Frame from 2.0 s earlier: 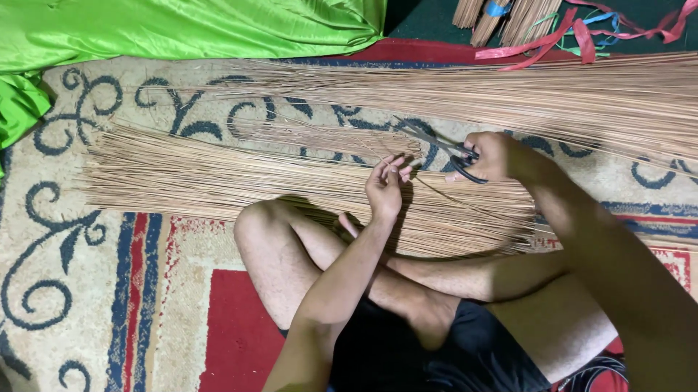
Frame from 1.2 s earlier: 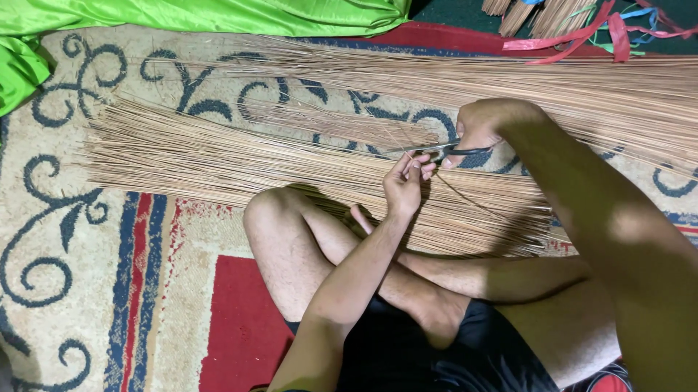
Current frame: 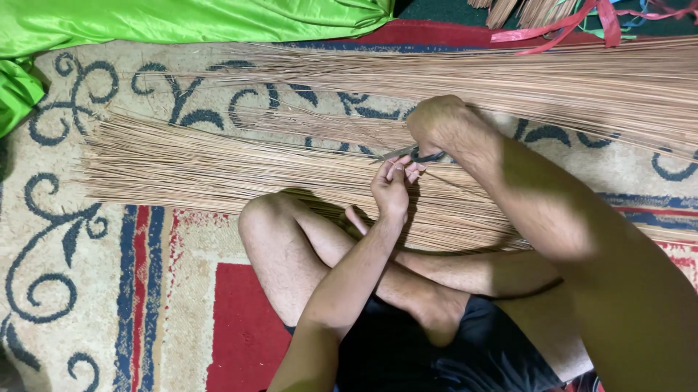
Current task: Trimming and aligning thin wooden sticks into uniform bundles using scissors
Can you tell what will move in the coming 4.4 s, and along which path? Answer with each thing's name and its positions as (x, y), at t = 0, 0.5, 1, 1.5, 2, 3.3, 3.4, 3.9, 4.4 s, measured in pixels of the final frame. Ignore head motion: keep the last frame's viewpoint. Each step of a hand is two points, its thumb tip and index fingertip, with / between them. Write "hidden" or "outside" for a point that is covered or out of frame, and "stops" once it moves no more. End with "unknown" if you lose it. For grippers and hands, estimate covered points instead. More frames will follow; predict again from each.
black-handled scissors: (412, 152) (441, 122) (476, 137) (496, 154) stops
pair of thin wooden sticks: (469, 192) (470, 192) (476, 194) (504, 199) (513, 207) (450, 196) (430, 196) (410, 194) hidden
left hand: (400, 165)/(398, 155) (398, 165)/(395, 153) (395, 168)/(395, 157) (379, 163)/(377, 153) (386, 177)/(355, 153) (370, 195)/(377, 180) (391, 204)/(399, 193) (380, 199)/(389, 192) (382, 194)/(385, 194)
right hand: (415, 163)/(438, 133) (466, 143)/(472, 136) (494, 154)/(494, 145) (458, 192)/(456, 197) (459, 202)/(452, 199) (487, 211)/(482, 205) (468, 209)/(463, 204) (480, 206)/(475, 201) (481, 203)/(480, 200)

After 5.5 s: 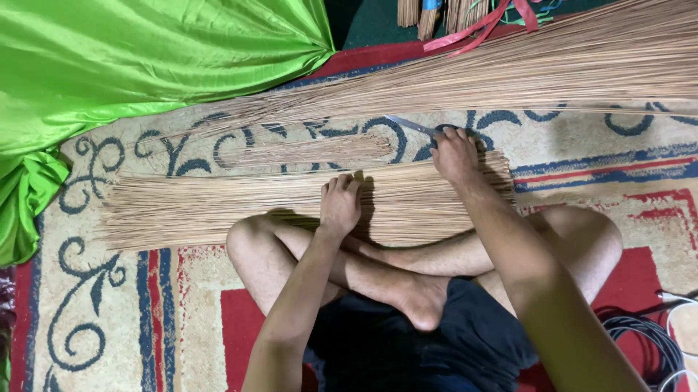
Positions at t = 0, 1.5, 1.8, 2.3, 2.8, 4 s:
few long thin wooden sticks: hidden (376, 120) (384, 162) (402, 179) (401, 180) (407, 193)
left hand: (360, 194)/(358, 189) (353, 130)/(354, 125) (366, 168)/(368, 168) (374, 192)/(376, 194) (341, 188)/(338, 189) (384, 195)/(384, 192)
right hand: (432, 152)/(436, 139) (390, 140)/(388, 120) (394, 165)/(395, 162) (425, 183)/(427, 182) (454, 182)/(454, 177) (426, 195)/(424, 191)

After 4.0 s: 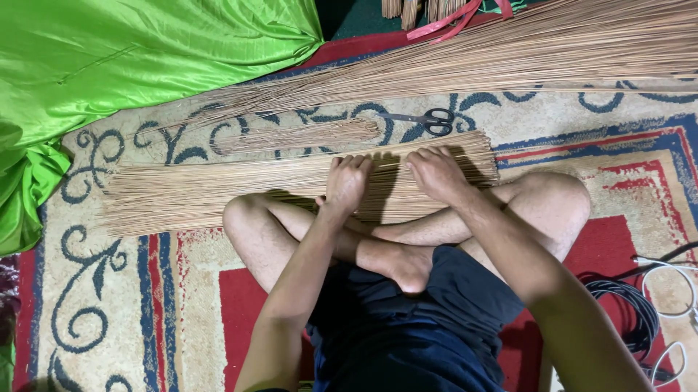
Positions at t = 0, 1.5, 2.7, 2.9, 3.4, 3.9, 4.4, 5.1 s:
few long thin wooden sticks: (393, 166) (395, 160) (395, 147) (392, 146) (388, 151) (390, 148) (401, 160) (400, 165)
left hand: (371, 167)/(372, 165) (396, 167)/(399, 165) (383, 152)/(383, 152) (376, 152)/(377, 151) (373, 155)/(374, 160) (377, 152)/(375, 156) (394, 167)/(394, 168) (384, 171)/(384, 168)
right hand: (411, 167)/(409, 164) (486, 152)/(490, 154) (485, 119)/(482, 119) (471, 124)/(476, 121) (471, 131)/(484, 119) (477, 128)/(503, 115) (412, 167)/(409, 165) (414, 170)/(411, 166)

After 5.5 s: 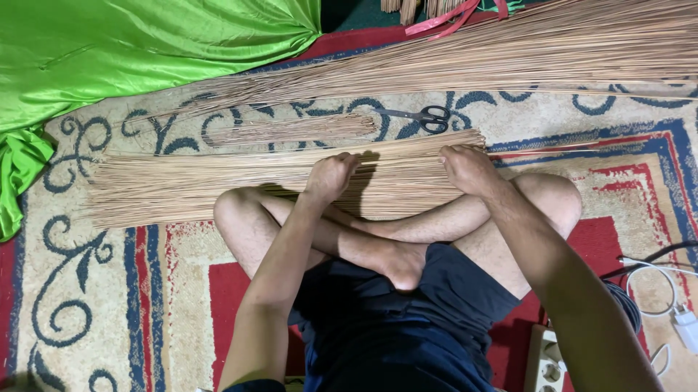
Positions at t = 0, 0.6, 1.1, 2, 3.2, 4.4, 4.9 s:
black-handled scissors: (416, 115) (416, 115) (416, 115) (416, 115) (416, 115) (414, 115) (385, 116)
few long thin wooden sticks: (401, 159) (398, 163) (394, 171) (393, 164) (423, 160) stops
left hand: (355, 171)/(356, 165) (369, 171)/(369, 169) (382, 174)/(379, 174) (385, 176)/(383, 175) (354, 171)/(343, 163) (352, 147)/(351, 138) (352, 144)/(351, 136)
right hand: (444, 162)/(443, 160) (421, 172)/(417, 169) (405, 176)/(400, 173) (400, 174)/(396, 172) (383, 161)/(381, 167) (433, 134)/(440, 122) (399, 134)/(409, 116)

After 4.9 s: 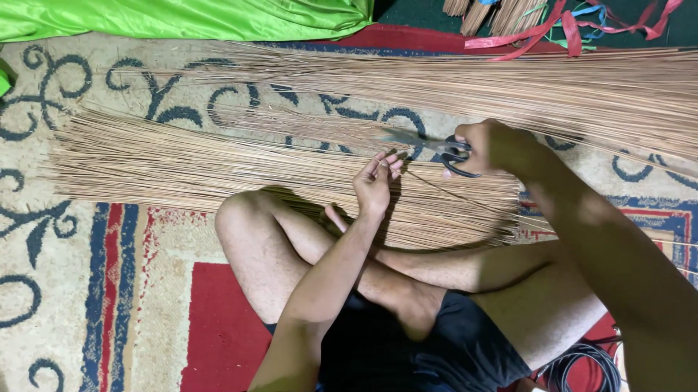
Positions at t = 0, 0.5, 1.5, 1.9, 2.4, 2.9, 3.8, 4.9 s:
black-handled scissors: (436, 147) (413, 152) (406, 153) (423, 131) (452, 133) stops
few long thin wooden sticks: (458, 197) (455, 196) (454, 200) (452, 195) (453, 193) (469, 188) (439, 191) (407, 194)
left hand: (385, 163)/(384, 152) (387, 162)/(392, 155) (387, 164)/(393, 158) (384, 165)/(386, 155) (377, 165)/(379, 156) (346, 151)/(303, 143) (391, 194)/(392, 187) (371, 198)/(375, 193)
right hand: (448, 172)/(461, 152) (424, 172)/(437, 154) (421, 160)/(433, 144) (444, 148)/(450, 138) (462, 147)/(462, 140) (452, 191)/(443, 185) (460, 203)/(461, 201) (458, 206)/(458, 202)

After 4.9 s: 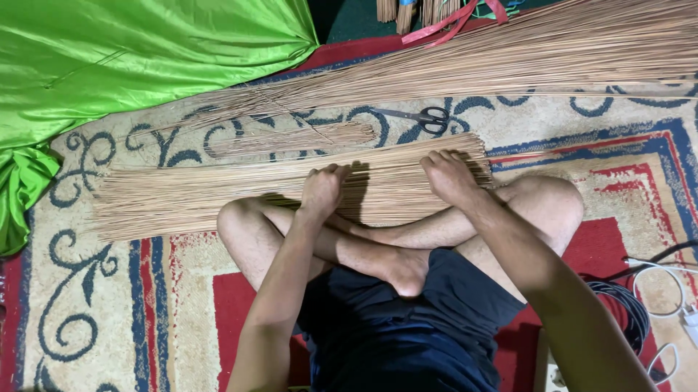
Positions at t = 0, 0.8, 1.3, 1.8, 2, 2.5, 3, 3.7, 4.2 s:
left hand: (343, 182)/(347, 177) (339, 179)/(343, 178) (338, 179)/(341, 174) (336, 178)/(337, 171) (331, 173)/(332, 162) (290, 128)/(288, 115) (319, 131)/(307, 129) (313, 127)/(310, 122) (317, 124)/(315, 122)
right hand: (426, 172)/(425, 169) (421, 172)/(418, 167) (416, 168)/(413, 166) (415, 169)/(412, 166) (413, 169)/(411, 162) (379, 157)/(378, 151) (369, 135)/(369, 127) (385, 107)/(386, 103) (384, 102)/(382, 97)

